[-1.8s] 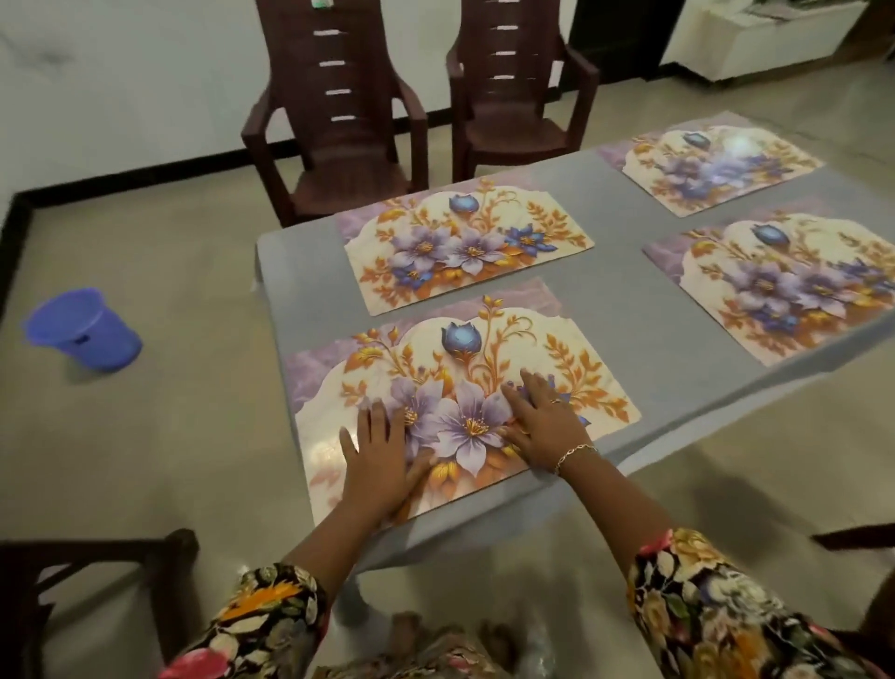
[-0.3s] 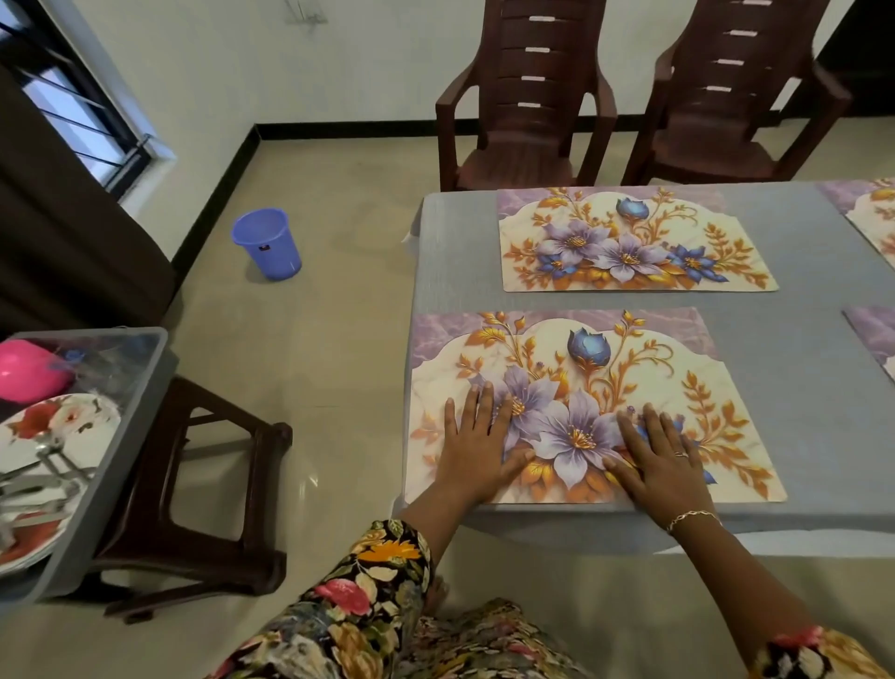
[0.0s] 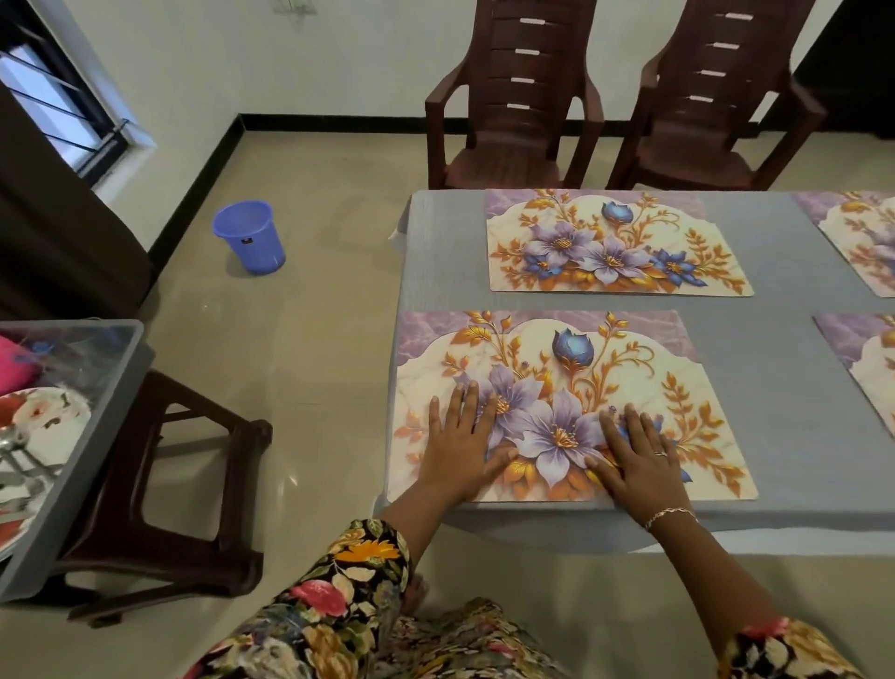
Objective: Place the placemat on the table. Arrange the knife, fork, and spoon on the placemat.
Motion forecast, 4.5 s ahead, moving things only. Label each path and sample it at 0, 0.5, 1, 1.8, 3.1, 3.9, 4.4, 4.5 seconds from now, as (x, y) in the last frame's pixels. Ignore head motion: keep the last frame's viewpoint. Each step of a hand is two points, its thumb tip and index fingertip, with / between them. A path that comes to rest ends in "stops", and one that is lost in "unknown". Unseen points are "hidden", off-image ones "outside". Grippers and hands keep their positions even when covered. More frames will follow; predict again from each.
left hand: (507, 432)/(483, 403) (509, 436)/(484, 402) (508, 439)/(483, 408) (408, 419)/(389, 430) outside outside outside outside
right hand: (593, 454)/(610, 410) (597, 456)/(612, 408) (598, 461)/(616, 411) (491, 450)/(497, 427) outside outside/(14, 474) outside outside

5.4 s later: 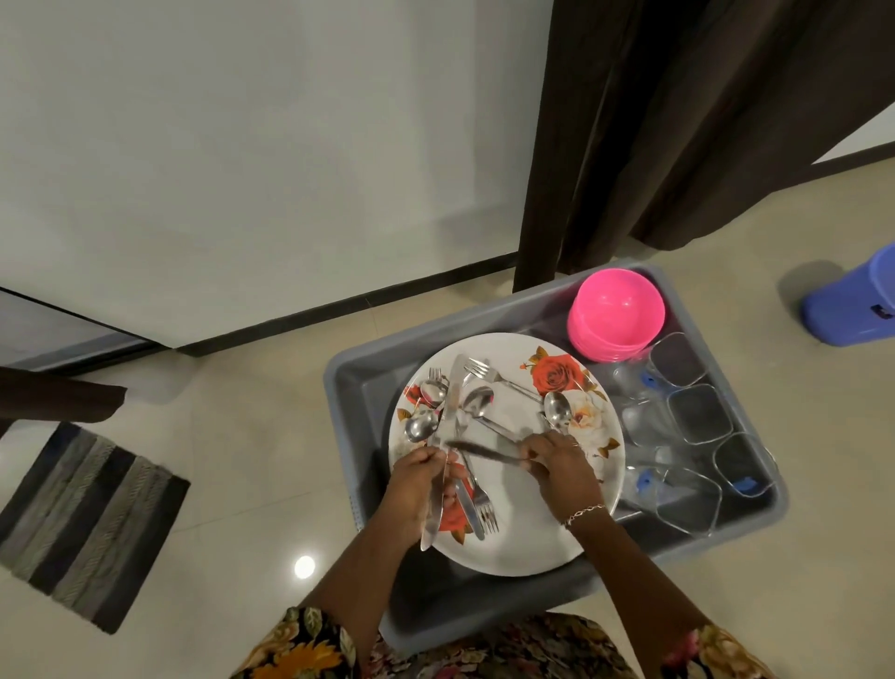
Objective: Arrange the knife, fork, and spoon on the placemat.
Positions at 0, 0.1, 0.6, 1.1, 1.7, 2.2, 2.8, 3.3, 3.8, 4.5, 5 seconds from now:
steel table knife: hidden hidden hidden hidden hidden (449, 416) (449, 416) (478, 410) (514, 446) (499, 512) outside
steel table knives: (438, 483) (434, 485) (412, 477) (408, 497) (407, 505) (433, 524) (407, 514) (399, 498) (386, 490) (427, 473) outside
left hand: (440, 456)/(457, 460) (434, 440)/(460, 459) (430, 473)/(437, 478) (417, 486)/(438, 481) (421, 487)/(425, 489) (456, 510)/(457, 509) (411, 477)/(424, 486) (417, 479)/(426, 473) (410, 476)/(416, 469) (463, 451)/(455, 456) outside
right hand: (530, 466)/(517, 459) (517, 472)/(507, 466) (496, 438)/(494, 421) (467, 543)/(476, 506) (510, 513)/(514, 513) (475, 584)/(480, 579) (511, 499)/(508, 448) (516, 522)/(484, 460) (508, 514)/(490, 473) (519, 540)/(512, 517) outside

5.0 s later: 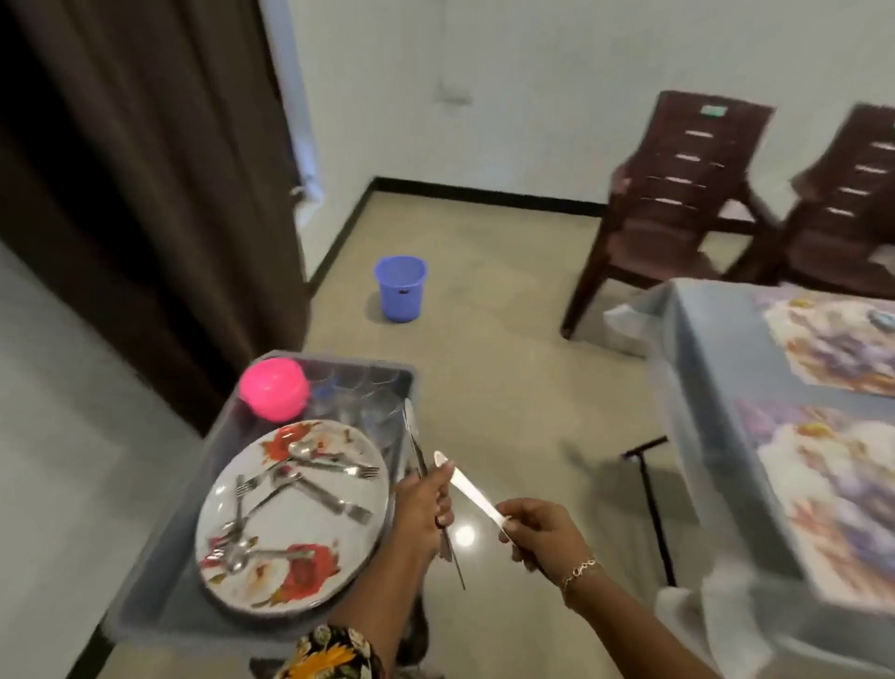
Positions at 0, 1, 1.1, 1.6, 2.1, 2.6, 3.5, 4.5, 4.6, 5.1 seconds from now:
steel table knife: (480, 501) outside outside outside outside outside stops
steel table knives: (431, 487) outside outside outside outside outside outside outside outside outside
left hand: (456, 465)/(445, 475) outside outside outside outside outside outside outside outside outside
right hand: (508, 530)/(492, 525) outside outside outside outside outside outside outside outside outside

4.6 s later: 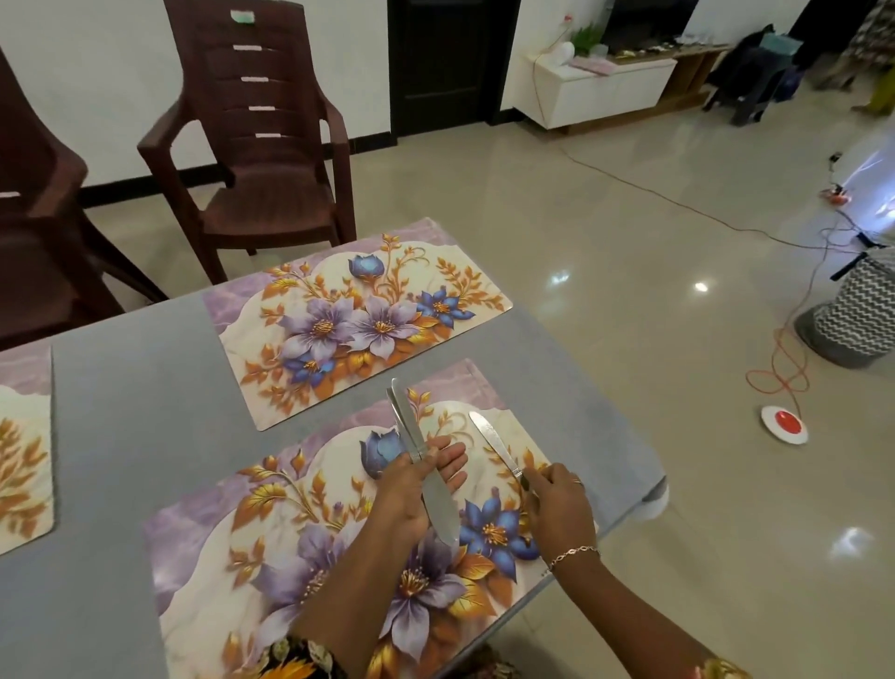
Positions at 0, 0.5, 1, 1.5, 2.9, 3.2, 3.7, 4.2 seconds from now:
steel table knife: hidden hidden (649, 407) (783, 310) (499, 118) (416, 130) (300, 173) (254, 235)
steel table knives: (424, 465) (464, 444) (640, 383) (742, 301) (495, 139) (420, 157) (330, 189) (331, 225)
left hand: (442, 451)/(454, 443) (474, 429)/(490, 423) (664, 379)/(678, 386) (755, 295)/(771, 300) (487, 133)/(493, 128) (411, 150)/(414, 144) (317, 185)/(315, 178) (319, 227)/(305, 220)
right hand: (523, 529)/(523, 501) (530, 445)/(517, 435) (672, 356)/(662, 364) (804, 312)/(797, 313) (511, 123)/(516, 119) (433, 135)/(436, 129) (313, 167)/(304, 171) (252, 223)/(249, 231)

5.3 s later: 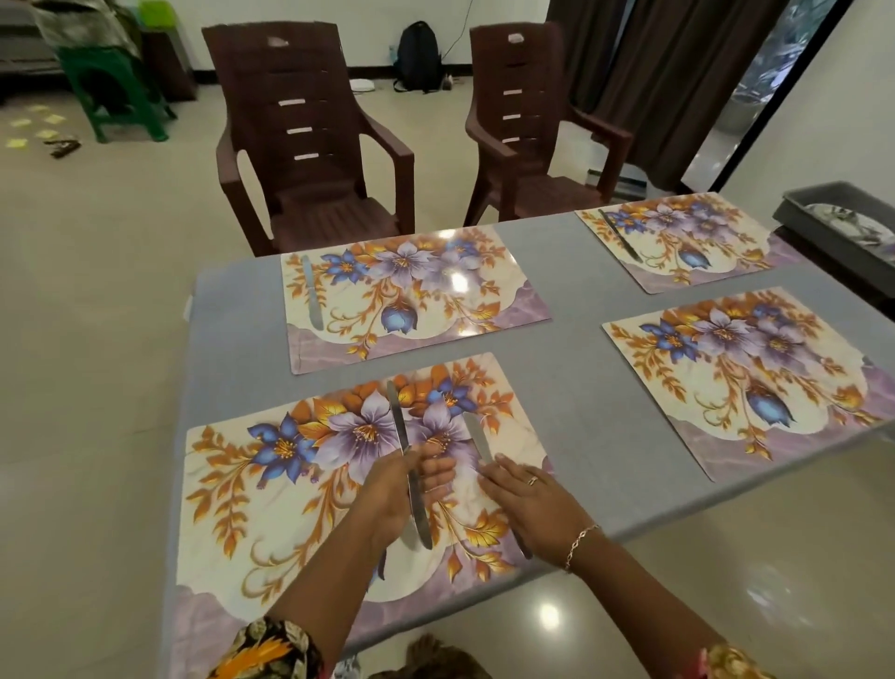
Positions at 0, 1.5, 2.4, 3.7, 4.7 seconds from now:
steel table knives: (410, 465) (875, 383) (837, 364) (860, 386) hidden
left hand: (427, 451)/(446, 455) (809, 337)/(827, 348) (816, 342)/(811, 344) (879, 379)/(827, 330) outside
right hand: (507, 560)/(483, 491) outside (853, 386)/(851, 388) outside outside

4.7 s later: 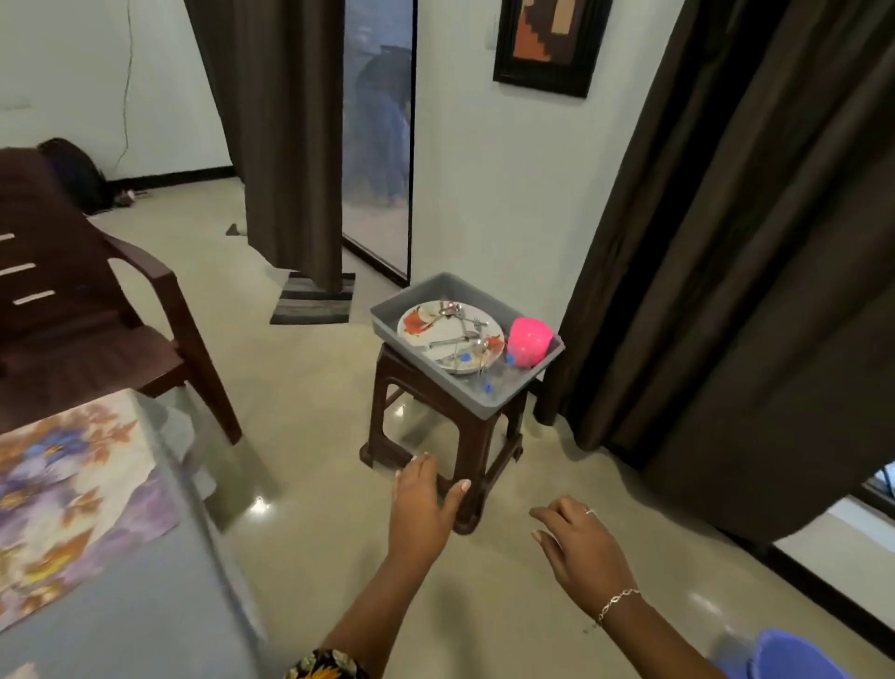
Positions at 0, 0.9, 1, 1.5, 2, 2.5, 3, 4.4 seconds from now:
bunch of steel forks: hidden (440, 343) (440, 343) (440, 343) (430, 344) (425, 322) (447, 354) (485, 309)
left hand: (463, 478)/(440, 458) (476, 326)/(458, 325) (467, 321)/(449, 319) (425, 310)/(415, 312) (415, 325)/(409, 326) (417, 326)/(411, 326) (424, 330)/(417, 330) (435, 325)/(431, 324)
right hand: (534, 536)/(530, 526) (523, 329)/(516, 332) (512, 326)/(506, 329) (455, 321)/(449, 323) (451, 355)/(438, 346) (422, 324)/(426, 323) (453, 351)/(450, 355) (480, 315)/(480, 313)

